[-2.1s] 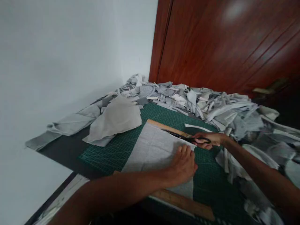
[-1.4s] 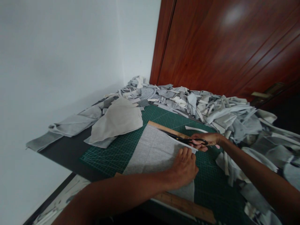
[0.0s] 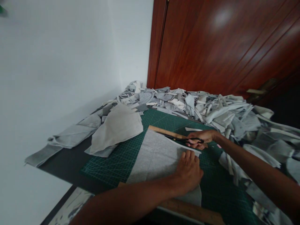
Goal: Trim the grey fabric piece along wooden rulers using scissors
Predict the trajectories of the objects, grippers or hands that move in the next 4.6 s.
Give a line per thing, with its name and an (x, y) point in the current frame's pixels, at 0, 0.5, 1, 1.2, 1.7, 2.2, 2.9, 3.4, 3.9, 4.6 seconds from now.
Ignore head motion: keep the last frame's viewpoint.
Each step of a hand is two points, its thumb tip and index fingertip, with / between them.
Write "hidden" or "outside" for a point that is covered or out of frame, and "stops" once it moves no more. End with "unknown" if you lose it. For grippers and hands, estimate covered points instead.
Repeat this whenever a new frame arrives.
black-handled scissors: (183, 141) (181, 139) (180, 139) (181, 138) (175, 138) (174, 135) (175, 136) (175, 135) (174, 137) (174, 138)
left hand: (201, 167)/(196, 162) (200, 167)/(196, 161) (200, 167)/(195, 161) (199, 166)/(195, 161) (199, 167)/(195, 162) (199, 167)/(195, 162) (169, 142)/(163, 138) (167, 146)/(162, 140) stops
right hand: (190, 143)/(190, 146) (189, 142)/(189, 146) (188, 144)/(189, 145) (189, 141)/(189, 145) (181, 138)/(181, 144) (178, 133)/(179, 142) (179, 134)/(179, 142) (178, 135)/(179, 142) (178, 137)/(180, 143) (178, 139)/(180, 143)

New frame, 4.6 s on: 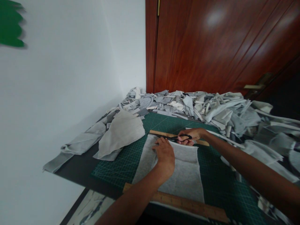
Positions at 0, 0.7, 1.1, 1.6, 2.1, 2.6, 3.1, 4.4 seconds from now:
black-handled scissors: (174, 139) (175, 139) (192, 135) (230, 140) (243, 144) stops
narrow wooden ruler: (178, 137) (178, 137) (178, 137) (178, 137) (178, 135) (182, 131) (187, 133) (187, 133)
thin grey fabric strip: hidden (177, 139) (177, 139) (177, 139) (177, 139) (163, 133) (185, 139) (220, 123)
left hand: (169, 147)/(166, 141) (169, 146)/(163, 142) (170, 146)/(164, 141) (171, 141)/(166, 129) (175, 139)/(178, 133) (176, 142)/(178, 141) (193, 139)/(193, 142) (189, 146)/(199, 150)
right hand: (178, 140)/(181, 144) (177, 144)/(182, 143) (195, 142)/(198, 142) (231, 145)/(226, 142) (207, 141)/(203, 137) (208, 139)/(205, 137) (199, 146)/(196, 133) (225, 132)/(221, 122)

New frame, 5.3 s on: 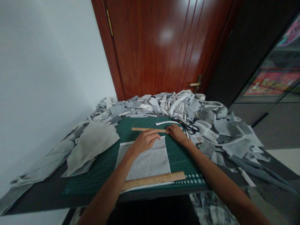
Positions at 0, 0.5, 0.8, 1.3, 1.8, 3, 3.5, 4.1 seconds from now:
narrow wooden ruler: (154, 130) (155, 128) (156, 128) (160, 125) (136, 142) (144, 142) (146, 137) (147, 136)
left hand: (155, 136)/(160, 141) (152, 171)/(157, 172) (151, 179)/(156, 178) (152, 179)/(159, 176) (152, 181)/(158, 178) stops
right hand: (167, 132)/(167, 131) (167, 131)/(168, 131) (167, 131)/(168, 131) (170, 131)/(170, 131) (160, 141)/(152, 140) (146, 143)/(145, 143) (149, 137)/(147, 139) (149, 137)/(147, 137)

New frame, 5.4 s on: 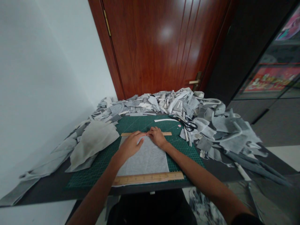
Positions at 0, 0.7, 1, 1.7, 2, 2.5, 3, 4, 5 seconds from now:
pink tailor's chalk: (180, 126) (180, 126) (178, 126) (175, 126) (163, 125) (155, 129) (153, 132) (154, 132) (151, 133)
left hand: (143, 140)/(148, 138) (140, 136)/(144, 135) (140, 135)/(142, 136) (140, 136)/(142, 134) (140, 135)/(143, 133) (140, 134)/(143, 134) (141, 134)/(143, 134) (141, 134)/(143, 134) (140, 136)/(149, 135)
right hand: (148, 135)/(145, 135) (155, 131)/(152, 128) (180, 125)/(179, 122) (175, 126)/(175, 124) (163, 125)/(162, 126) (155, 129)/(155, 131) (151, 133)/(152, 133) (153, 134)/(151, 133) (151, 134)/(150, 135)

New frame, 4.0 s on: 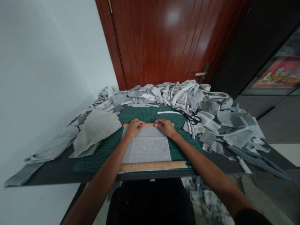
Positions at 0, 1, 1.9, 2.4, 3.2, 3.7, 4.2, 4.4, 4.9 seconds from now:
right hand: (156, 125)/(154, 124) (153, 125)/(152, 126) (158, 122)/(157, 123) (160, 123)/(159, 123) (158, 125)/(157, 125) (153, 124)/(151, 125) (153, 125)/(151, 125) (154, 124)/(152, 125) (161, 124)/(160, 125)

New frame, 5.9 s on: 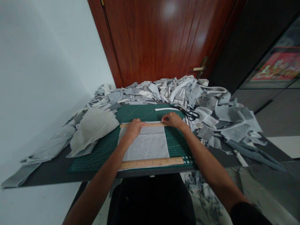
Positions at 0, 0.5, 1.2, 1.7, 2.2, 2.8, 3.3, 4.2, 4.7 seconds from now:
pink tailor's chalk: (163, 121) (152, 121) (157, 121) (166, 121) (157, 120) (152, 122) (147, 121) (142, 122) (156, 122)
left hand: (141, 126)/(146, 126) (141, 126)/(147, 125) (140, 126)/(146, 124) (141, 126)/(146, 125) (139, 126)/(144, 120) (138, 126)/(140, 125) (137, 126)/(139, 126) stops
right hand: (163, 121)/(162, 122) (152, 122)/(150, 122) (158, 122)/(156, 123) (165, 122)/(164, 122) (156, 121)/(155, 122) (151, 124)/(151, 124) (147, 122)/(146, 123) (143, 123)/(141, 125) (157, 122)/(156, 124)

